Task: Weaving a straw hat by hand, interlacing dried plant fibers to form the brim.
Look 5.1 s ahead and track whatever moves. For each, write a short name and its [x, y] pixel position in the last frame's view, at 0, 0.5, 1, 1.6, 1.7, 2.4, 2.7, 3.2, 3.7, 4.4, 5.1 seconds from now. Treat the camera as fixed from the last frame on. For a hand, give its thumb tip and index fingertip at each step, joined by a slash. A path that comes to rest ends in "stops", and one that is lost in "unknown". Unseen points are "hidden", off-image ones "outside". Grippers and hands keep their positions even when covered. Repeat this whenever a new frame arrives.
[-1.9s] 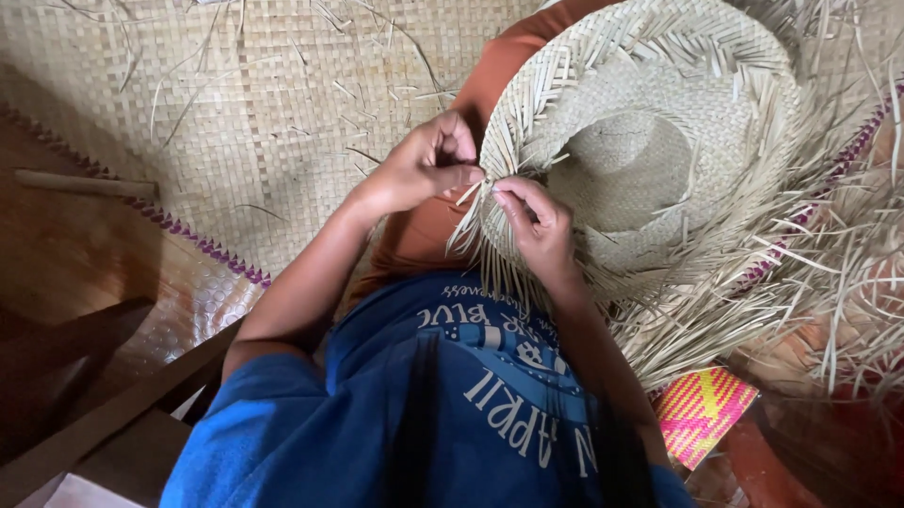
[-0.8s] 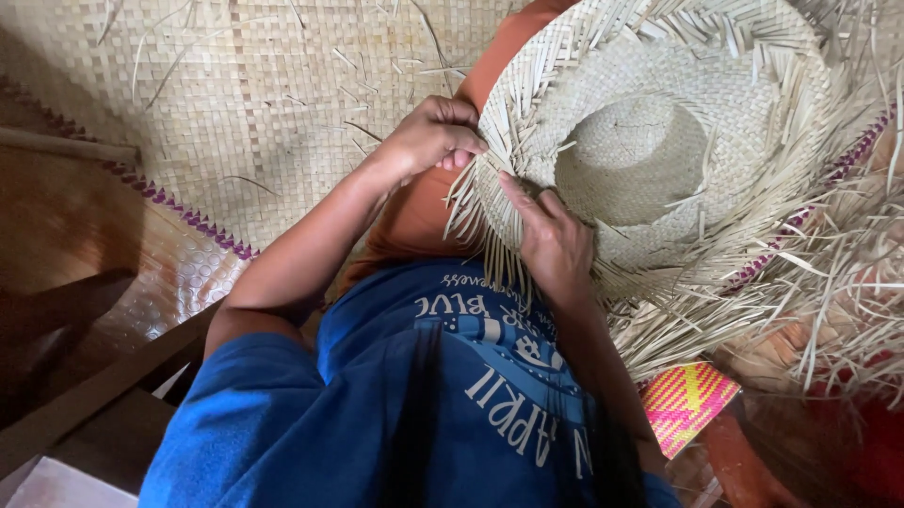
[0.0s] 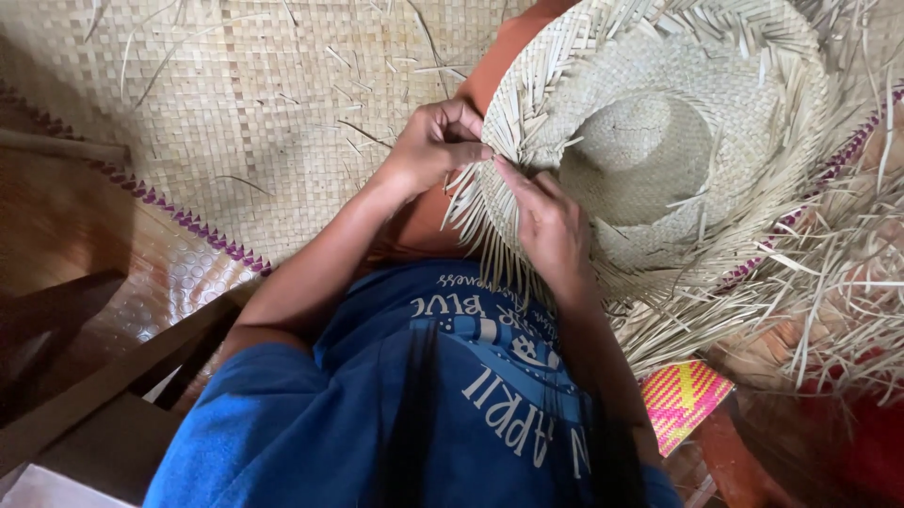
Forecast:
left hand: [495, 157]/[486, 138] [488, 154]/[483, 137] [485, 156]/[488, 142] [477, 172]/[483, 149] [478, 175]/[483, 152] [469, 176]/[479, 159] [473, 182]/[478, 171] [446, 158]/[466, 140] [466, 171]/[466, 162] [476, 169]/[481, 173] [481, 155]/[471, 168]
right hand: [523, 191]/[498, 158] [528, 195]/[488, 163] [510, 185]/[490, 163] [511, 185]/[486, 165] [508, 185]/[486, 167] [506, 187]/[486, 176] [497, 181]/[486, 171] [502, 191]/[496, 168] stops

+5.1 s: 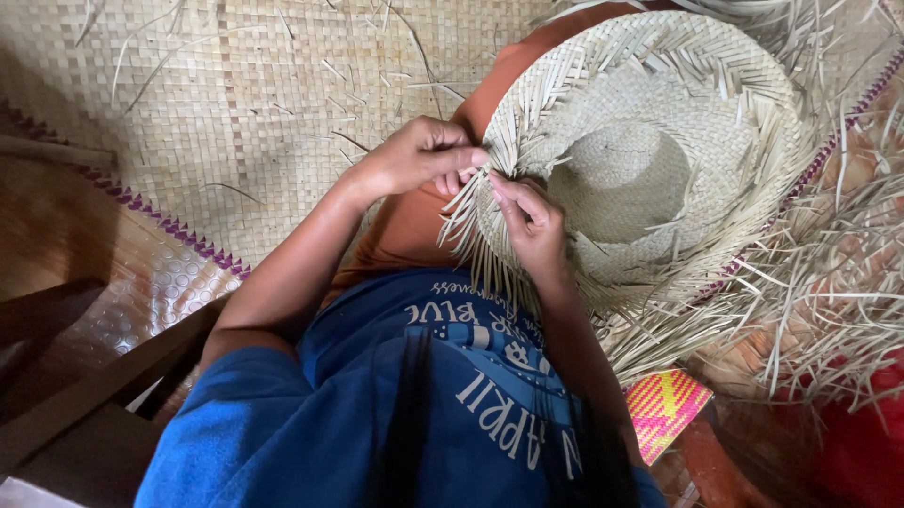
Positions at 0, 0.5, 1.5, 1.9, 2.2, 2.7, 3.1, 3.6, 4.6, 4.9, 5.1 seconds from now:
left hand: [475, 160]/[465, 172] [474, 172]/[475, 168] [486, 160]/[480, 159] [481, 150]/[478, 150] [488, 158]/[483, 156] [490, 165]/[484, 150] [488, 166]/[485, 149] [487, 171]/[488, 153] [473, 181]/[483, 156] [464, 169]/[480, 157] [468, 171]/[481, 157]
right hand: [494, 192]/[487, 178] [496, 193]/[487, 176] [511, 202]/[497, 175] [540, 221]/[509, 182] [542, 235]/[514, 194] [530, 216]/[512, 187] [524, 214]/[496, 176] [523, 200]/[492, 176] [510, 193]/[485, 171] stops

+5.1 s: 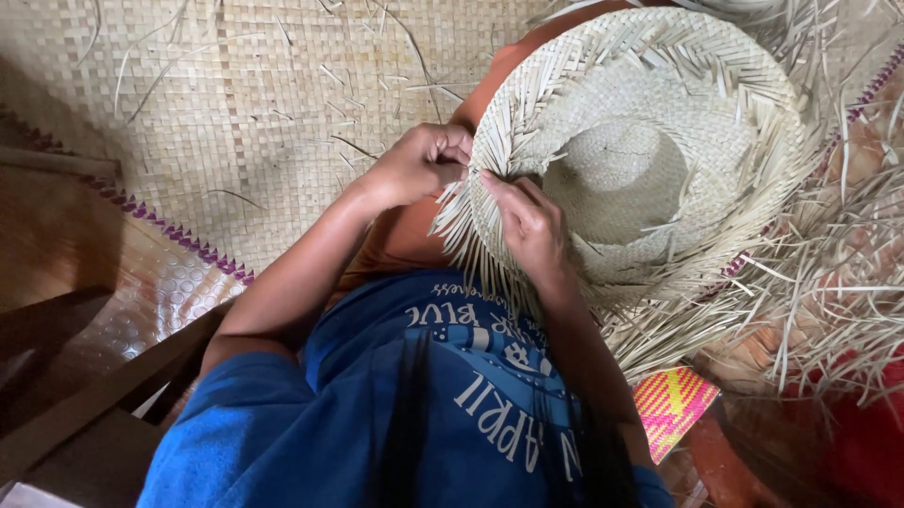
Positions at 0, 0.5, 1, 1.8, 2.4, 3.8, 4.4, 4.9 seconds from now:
wide-brimmed woven straw hat: [634, 161] [635, 159] [639, 160] [637, 168] [634, 175] [626, 151] [624, 139] [624, 158]
left hand: [462, 173]/[475, 158] [435, 185]/[453, 156] [464, 178]/[470, 181] [466, 166]/[471, 160] [469, 165]/[479, 154] [463, 147]/[463, 147] [474, 154]/[466, 142] [472, 165]/[468, 150]
right hand: [501, 192]/[479, 175] [493, 187]/[482, 176] [495, 188]/[485, 177] [495, 185]/[488, 174] [492, 182]/[483, 171] [528, 225]/[498, 186] [509, 201]/[479, 165] [505, 214]/[476, 176]

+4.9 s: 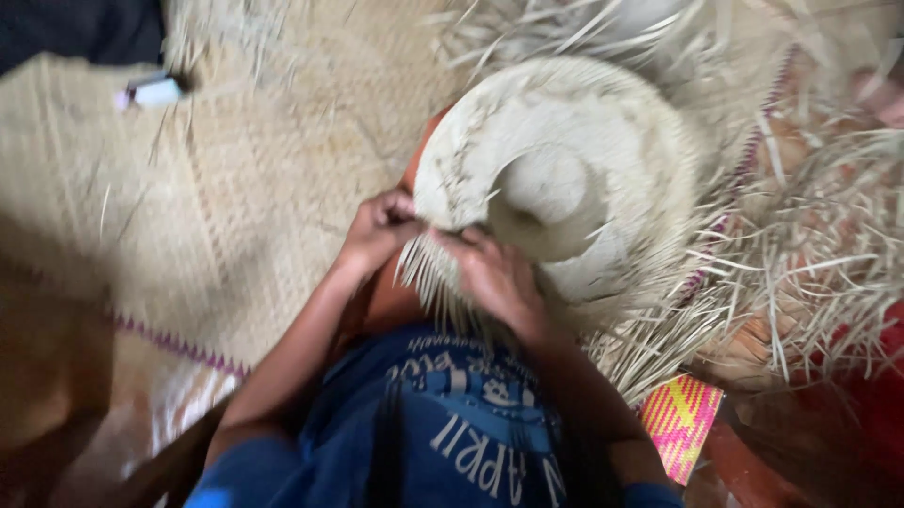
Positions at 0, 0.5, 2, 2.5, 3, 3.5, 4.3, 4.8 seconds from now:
wide-brimmed woven straw hat: [557, 195] [541, 205] [549, 194] [550, 198] [550, 191] [550, 204] stops
left hand: [426, 227]/[419, 214] [429, 231]/[420, 218] [403, 223]/[413, 205] [408, 213]/[413, 198] [410, 219]/[420, 203] [413, 219]/[422, 201] [399, 223]/[409, 213] [412, 213]/[419, 208]
right hand: [465, 264]/[432, 235] [466, 240]/[440, 225] [452, 230]/[417, 218] [441, 228]/[418, 215] [460, 241]/[419, 214] [447, 230]/[428, 220] [438, 230]/[430, 223] [440, 232]/[433, 225]

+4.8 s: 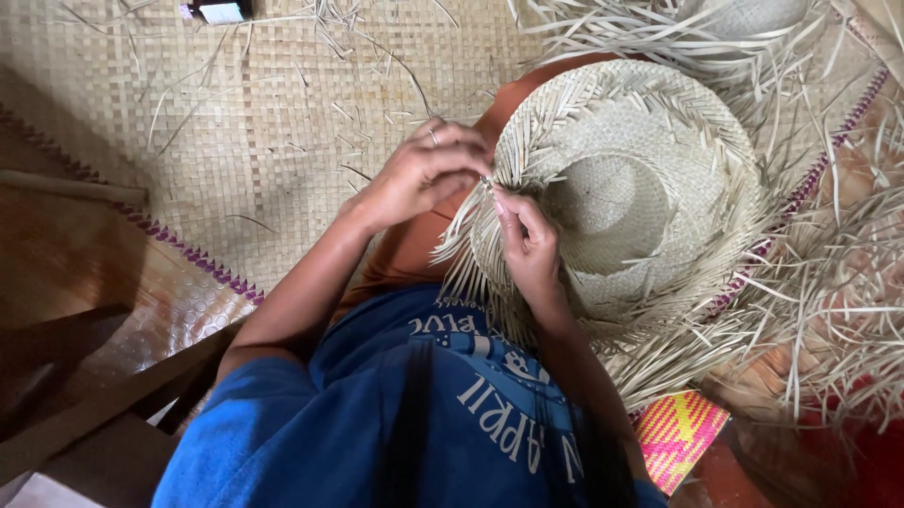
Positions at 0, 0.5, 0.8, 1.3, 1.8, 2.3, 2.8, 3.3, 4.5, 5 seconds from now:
wide-brimmed woven straw hat: [624, 198] [629, 195] [629, 194] [627, 196] [628, 194] [626, 190] [640, 202] [631, 212] [637, 156] [642, 154]
left hand: [475, 180]/[485, 175] [478, 198]/[478, 190] [478, 194]/[479, 187] [473, 194]/[478, 186] [479, 187]/[484, 180] [475, 188]/[484, 174] [484, 196]/[488, 189] [483, 199]/[478, 197] [489, 148]/[482, 157] [487, 158]/[484, 162]
right hand: [498, 204]/[492, 196] [506, 204]/[500, 195] [499, 205]/[493, 196] [500, 208]/[494, 199] [500, 206]/[496, 196] [498, 207]/[493, 199] [503, 213]/[494, 202] [502, 225]/[489, 204] [559, 220]/[564, 185] [522, 202]/[497, 171]

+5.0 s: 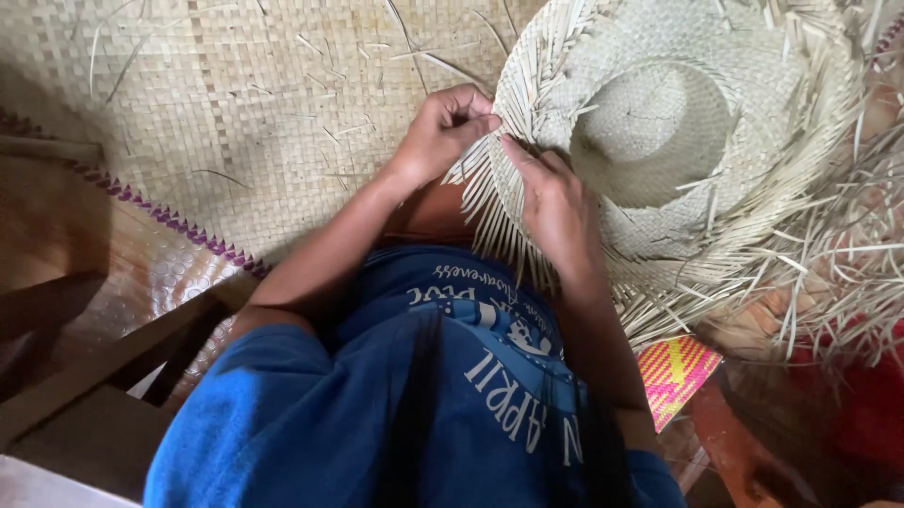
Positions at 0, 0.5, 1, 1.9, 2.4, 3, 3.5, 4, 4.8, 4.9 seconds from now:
wide-brimmed woven straw hat: [670, 124] [671, 120] [646, 148] [660, 167] [648, 159] [646, 137] [640, 136] [639, 137] [635, 140] [640, 144]
left hand: [496, 123]/[492, 128] [495, 121]/[493, 120] [495, 132]/[497, 113] [521, 139]/[522, 123] [528, 152]/[533, 121] [523, 156]/[529, 120] [519, 162]/[526, 130] [518, 164]/[526, 132] [521, 144]/[526, 131] [523, 145]/[529, 129]
right hand: [532, 174]/[507, 138] [536, 174]/[512, 135] [526, 182]/[498, 140] [534, 182]/[525, 155] stops

